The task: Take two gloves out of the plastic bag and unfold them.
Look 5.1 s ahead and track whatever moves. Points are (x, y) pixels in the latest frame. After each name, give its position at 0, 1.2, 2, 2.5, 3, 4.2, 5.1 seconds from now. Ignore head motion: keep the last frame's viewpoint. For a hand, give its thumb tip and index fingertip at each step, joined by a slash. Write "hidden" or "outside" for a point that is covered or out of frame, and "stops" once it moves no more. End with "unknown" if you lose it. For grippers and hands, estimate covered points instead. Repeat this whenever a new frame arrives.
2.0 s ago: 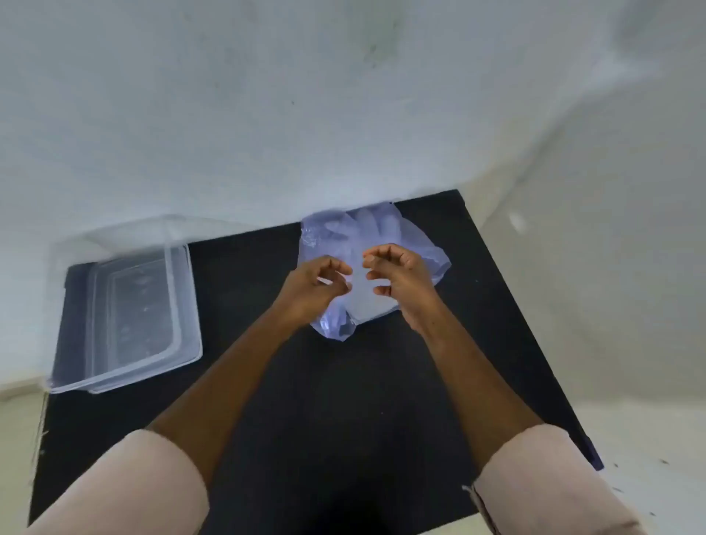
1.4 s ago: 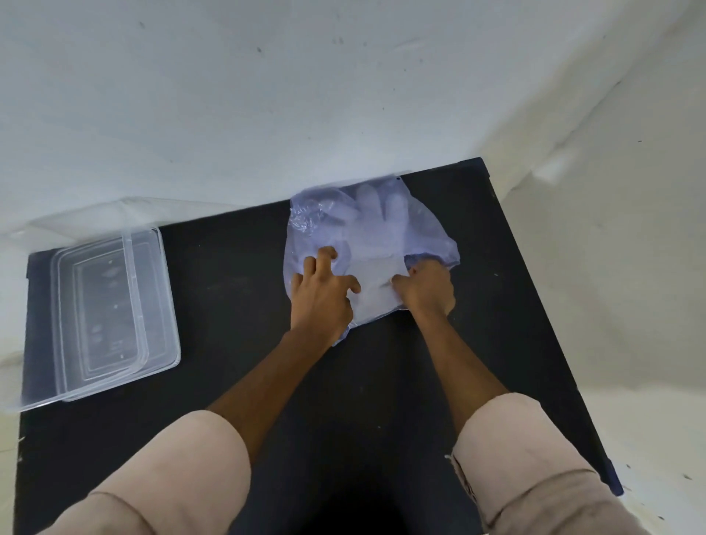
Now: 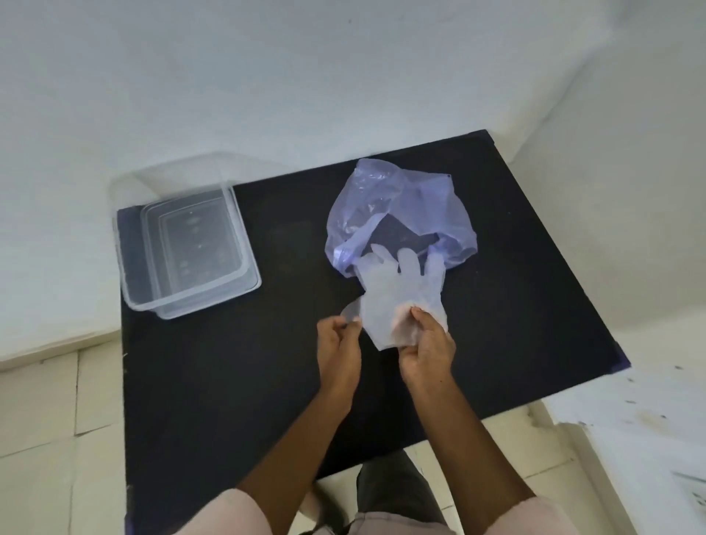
clear disposable plastic glove: (397, 296) (298, 406) (291, 391) (288, 401) (285, 402) (283, 402) (277, 395)
clear disposable plastic glove: (397, 296) (299, 406) (285, 397) (285, 403) (283, 405) (275, 412) (272, 416)
left hand: (357, 319)/(354, 324) (241, 403)/(236, 390) (256, 439)/(237, 425) (264, 453)/(265, 466) (256, 436)/(264, 454) (257, 442)/(264, 448) (237, 445)/(231, 443)
right hand: (406, 310)/(416, 304) (325, 403)/(340, 390) (285, 427)/(289, 399) (266, 488)/(279, 443) (270, 457)/(278, 452) (285, 426)/(280, 436) (283, 404)/(285, 404)

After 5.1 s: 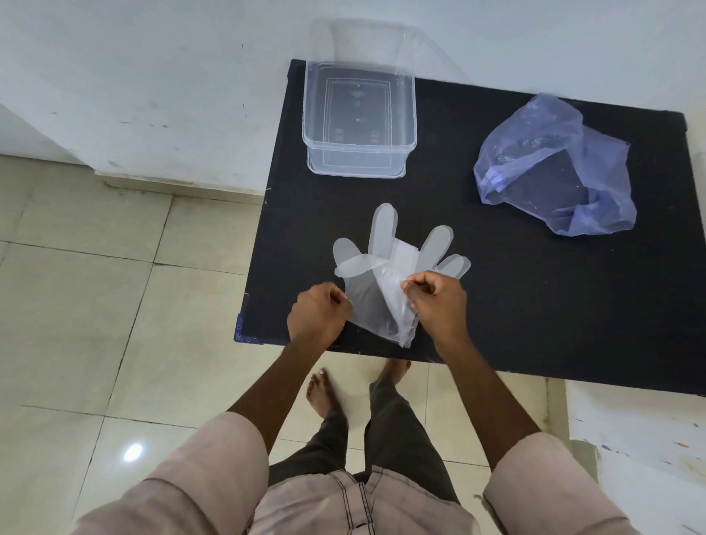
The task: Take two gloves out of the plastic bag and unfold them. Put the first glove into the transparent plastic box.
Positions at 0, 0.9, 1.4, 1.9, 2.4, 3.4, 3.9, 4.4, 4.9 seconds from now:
clear disposable plastic glove: (402, 270) (463, 222) (486, 176) (502, 174) (545, 135) (615, 90) (605, 76) (558, 19) outside
clear disposable plastic glove: (375, 292) (394, 277) stops
left hand: (348, 299)/(341, 295) (387, 332)/(380, 305) (380, 336)/(378, 309) (487, 151)/(482, 79) (538, 60)/(539, 62) outside/(567, 15) outside outside outside
right hand: (406, 280)/(405, 281) (484, 181)/(480, 190) (522, 128)/(514, 134) (514, 122)/(510, 123) (606, 64)/(606, 31) (678, 0)/outside outside outside outside

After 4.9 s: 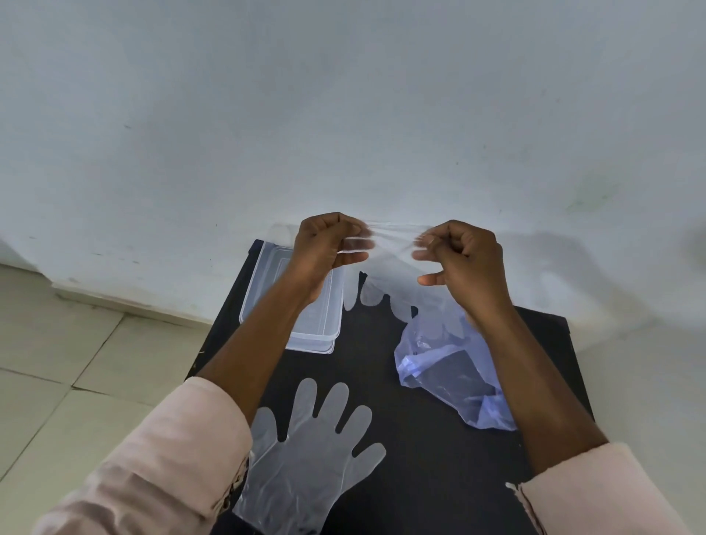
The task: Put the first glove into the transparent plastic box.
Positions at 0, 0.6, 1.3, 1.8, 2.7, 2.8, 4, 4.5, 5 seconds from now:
clear disposable plastic glove: (397, 270) (347, 249) (312, 178) (301, 252) (302, 288) (302, 291) (299, 300) (288, 296) (295, 303)
left hand: (353, 230)/(366, 232) (313, 196)/(323, 201) (278, 173)/(286, 178) (283, 262)/(283, 266) (284, 313)/(284, 307) (281, 320)/(281, 312) (270, 323)/(281, 320) (289, 257)/(299, 256) (292, 255)/(302, 251)
right hand: (434, 240)/(424, 245) (384, 210)/(375, 213) (347, 184)/(340, 186) (312, 272)/(311, 277) (299, 318)/(300, 306) (300, 324)/(301, 312) (301, 332)/(290, 335) (290, 307)/(298, 284) (288, 292)/(290, 287)

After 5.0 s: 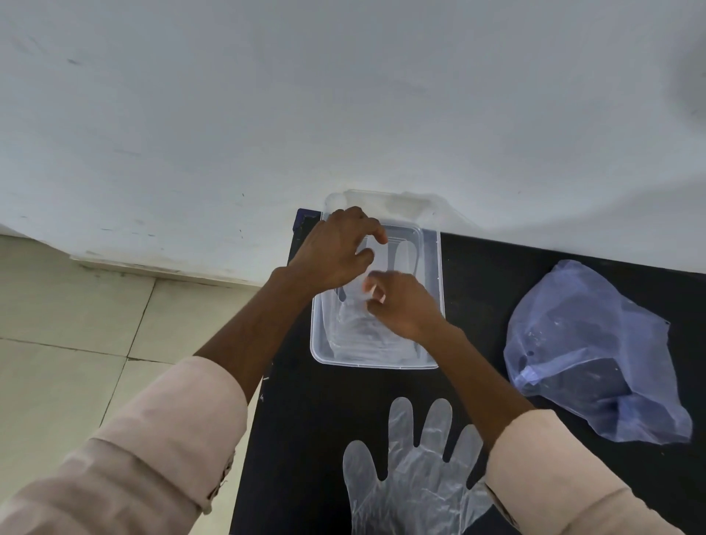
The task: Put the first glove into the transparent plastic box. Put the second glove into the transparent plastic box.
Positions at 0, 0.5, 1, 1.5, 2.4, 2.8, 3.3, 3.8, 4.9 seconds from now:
clear disposable plastic glove: (417, 485) (417, 485) (417, 485) (417, 485) (408, 488) (417, 504) (427, 516) (424, 511) (433, 513)
left hand: (370, 251)/(381, 241) (398, 265)/(407, 259) (490, 383)/(501, 380) outside outside outside outside outside outside
right hand: (366, 298)/(365, 286) (396, 301)/(391, 297) (525, 376)/(508, 363) outside outside outside outside outside outside

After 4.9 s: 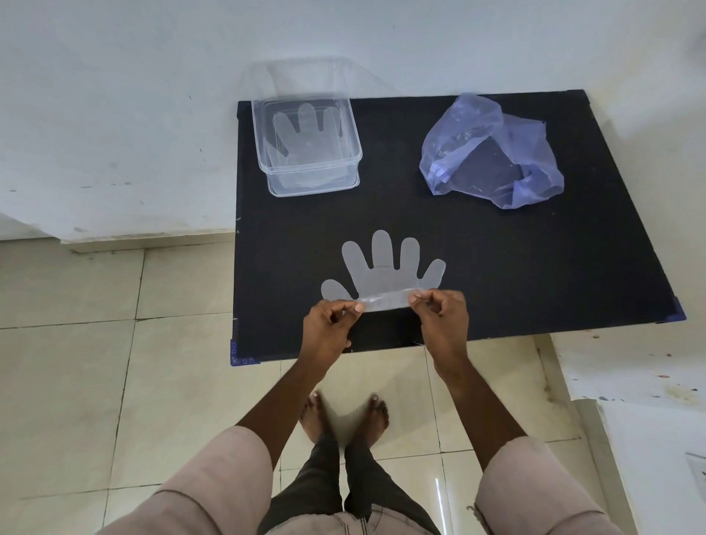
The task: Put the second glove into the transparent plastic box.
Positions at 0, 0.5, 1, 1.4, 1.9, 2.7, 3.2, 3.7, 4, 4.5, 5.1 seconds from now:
clear disposable plastic glove: (385, 283) (387, 286) (393, 279) (397, 287) (397, 286) (355, 190) (298, 41) (293, 37) (311, 87) (306, 121) (307, 136)
left hand: (359, 305)/(360, 305) (354, 288)/(363, 285) (368, 272)/(375, 271) (365, 270)/(374, 278) (370, 246)/(379, 255) (312, 115)/(319, 126) outside (259, 22)/(266, 29) (282, 88)/(285, 102) (299, 115)/(298, 124) (299, 163)/(300, 154)
right hand: (414, 295)/(416, 298) (416, 293)/(411, 287) (427, 281)/(424, 285) (430, 281)/(428, 288) (440, 261)/(433, 269) (385, 126)/(378, 123) outside (318, 25)/(321, 29) (321, 93)/(325, 97) (311, 121)/(313, 123) (320, 154)/(313, 144)

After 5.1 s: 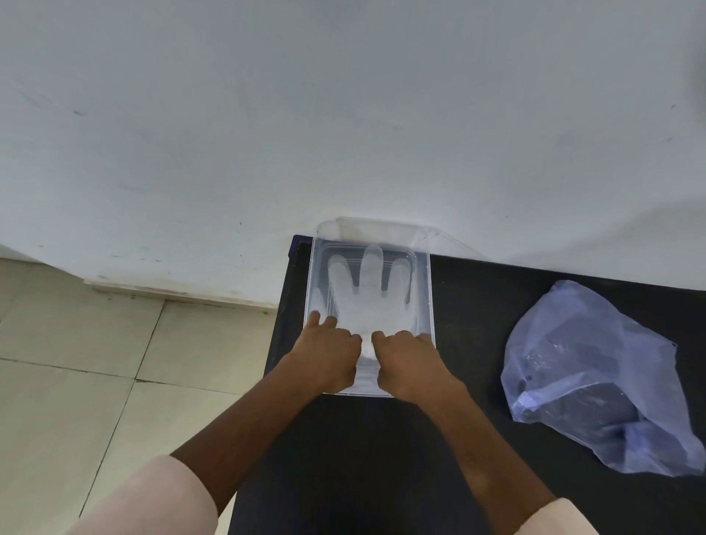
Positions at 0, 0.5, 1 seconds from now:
left hand: (352, 364)/(354, 338) (341, 370)/(353, 352) (336, 371)/(343, 355)
right hand: (381, 365)/(374, 338) (380, 354)/(364, 342) (389, 369)/(368, 357)

